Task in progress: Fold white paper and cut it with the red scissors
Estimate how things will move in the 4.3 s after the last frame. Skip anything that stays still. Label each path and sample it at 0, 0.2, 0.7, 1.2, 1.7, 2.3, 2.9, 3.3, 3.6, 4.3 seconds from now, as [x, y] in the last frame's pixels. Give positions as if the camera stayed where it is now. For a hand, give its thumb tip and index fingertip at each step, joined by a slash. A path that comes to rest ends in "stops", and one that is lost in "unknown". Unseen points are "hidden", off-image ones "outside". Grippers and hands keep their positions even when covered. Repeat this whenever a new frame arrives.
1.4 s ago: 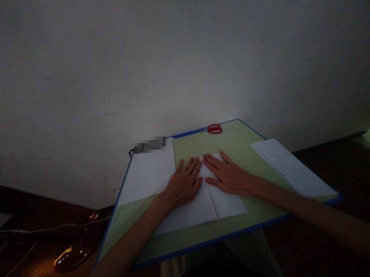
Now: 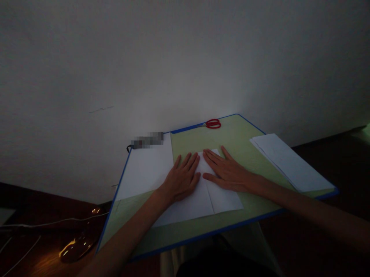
folded white paper triangle: [190, 203] [189, 203] [190, 203] [189, 203] [187, 205] [187, 195] [192, 174] [194, 165] stops
left hand: [199, 174]/[200, 158] [199, 175]/[200, 158] [199, 175]/[200, 158] [199, 175]/[200, 158] [200, 176]/[200, 158] [196, 170]/[198, 156] stops
right hand: [203, 178]/[200, 154] [203, 178]/[200, 154] [203, 179]/[201, 155] [203, 178]/[201, 155] [206, 172]/[200, 155] [207, 167]/[196, 153] [213, 167]/[198, 152] [214, 169]/[199, 151] [215, 171]/[199, 150] [211, 165]/[197, 146]

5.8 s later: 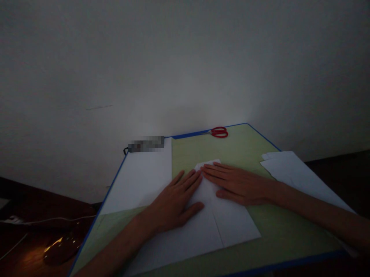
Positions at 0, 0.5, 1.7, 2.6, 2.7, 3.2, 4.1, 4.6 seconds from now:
folded white paper triangle: [190, 228] [194, 220] [193, 216] [194, 219] [193, 220] [192, 219] [199, 206] [199, 203]
left hand: [203, 208]/[206, 177] [199, 203]/[204, 176] [198, 200]/[203, 176] [198, 200]/[204, 176] [199, 201]/[204, 176] [199, 197]/[203, 177] [202, 213]/[211, 185] [202, 214]/[209, 186]
right hand: [217, 199]/[202, 175] [217, 195]/[201, 174] [220, 205]/[204, 174] [222, 213]/[205, 174] [223, 210]/[204, 173] [232, 220]/[211, 186] [232, 222]/[210, 186] [234, 231]/[211, 186]

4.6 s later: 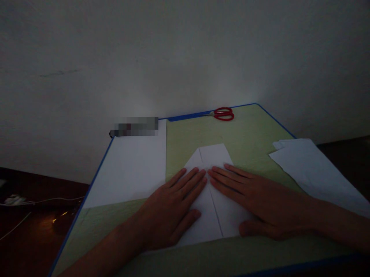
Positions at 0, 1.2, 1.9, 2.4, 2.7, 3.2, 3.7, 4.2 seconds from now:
folded white paper triangle: [197, 202] [193, 197] [191, 189] [192, 189] [193, 191] [193, 191] [191, 193] [194, 194]
white paper strip: hidden hidden hidden [225, 173] [228, 174] [230, 181] [234, 183] [234, 183]
left hand: [199, 215]/[210, 182] [200, 225]/[215, 191] [200, 227]/[219, 197] [200, 225]/[218, 197] [201, 226]/[219, 196] [200, 230]/[214, 202] [193, 232]/[223, 224] [195, 234]/[223, 226]
right hand: [239, 238]/[212, 183] [253, 249]/[218, 197] [259, 245]/[221, 202] [261, 254]/[220, 200] [265, 256]/[222, 202] outside/[227, 222] [276, 273]/[229, 226] [278, 276]/[231, 227]

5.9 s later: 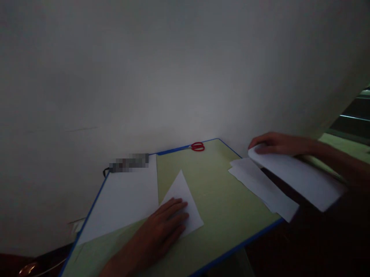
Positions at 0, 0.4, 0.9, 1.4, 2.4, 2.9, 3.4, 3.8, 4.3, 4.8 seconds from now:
folded white paper triangle: [180, 202] [179, 201] [178, 200] [176, 204] [185, 242] [188, 241] [192, 240] [186, 251] [189, 254] [198, 263]
white paper strip: [298, 177] [264, 188] [267, 187] stops
red scissors: [195, 147] [195, 147] [195, 147] [203, 159] outside outside outside outside outside outside
left hand: [179, 228]/[190, 217] [178, 228]/[190, 216] [178, 229]/[190, 217] [182, 237]/[194, 222] [203, 258]/[205, 256] outside outside/[189, 242] outside [213, 276]/outside outside
right hand: [258, 150]/[253, 154] [241, 167]/[235, 165] [204, 146]/[203, 146] [208, 162]/[210, 160] outside unknown

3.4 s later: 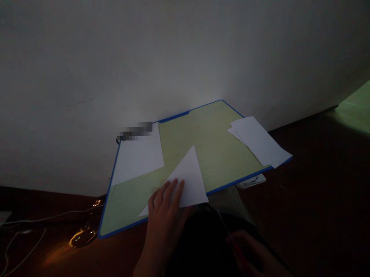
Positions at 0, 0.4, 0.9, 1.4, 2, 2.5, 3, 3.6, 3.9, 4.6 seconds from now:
folded white paper triangle: [185, 182] [179, 187] [182, 189] [187, 193] [190, 195] stops
red scissors: [233, 241] [243, 232] [235, 243] [235, 238] [231, 238] stops
left hand: [184, 203]/[183, 183] [192, 217]/[194, 227] [199, 201]/[205, 209] [212, 201]/[214, 216] [215, 204]/[217, 215] [216, 205]/[217, 216] [216, 205]/[218, 217] [217, 206]/[217, 217] [216, 205]/[217, 215] [217, 206]/[218, 219]
right hand: [235, 261]/[225, 245] [241, 243]/[233, 236] [231, 257]/[220, 242] [230, 247]/[219, 246] [222, 240]/[217, 250] [222, 241]/[218, 250] [222, 240]/[221, 254] [222, 238]/[223, 256] [222, 237]/[224, 257] [220, 239]/[219, 258]

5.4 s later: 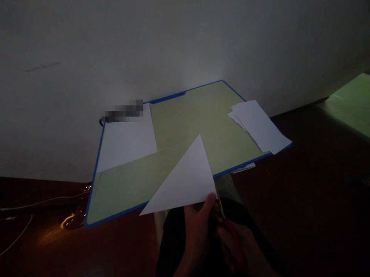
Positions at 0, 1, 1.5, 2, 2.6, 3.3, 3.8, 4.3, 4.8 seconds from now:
folded white paper triangle: [187, 182] [184, 181] [185, 186] [186, 188] stops
left hand: [216, 193]/[215, 204] [206, 188]/[207, 196] [212, 195]/[211, 207] [211, 196]/[206, 197] [214, 198]/[209, 200] [215, 198]/[210, 201] [215, 198]/[211, 201] [215, 198]/[214, 206] [215, 197]/[213, 208]
right hand: [216, 226]/[214, 242] [227, 232]/[216, 229] [223, 222]/[221, 240] [222, 219]/[216, 236] [221, 214]/[215, 232] [219, 215]/[220, 238] [219, 213]/[218, 237] [219, 213]/[216, 235] [220, 214]/[216, 230]

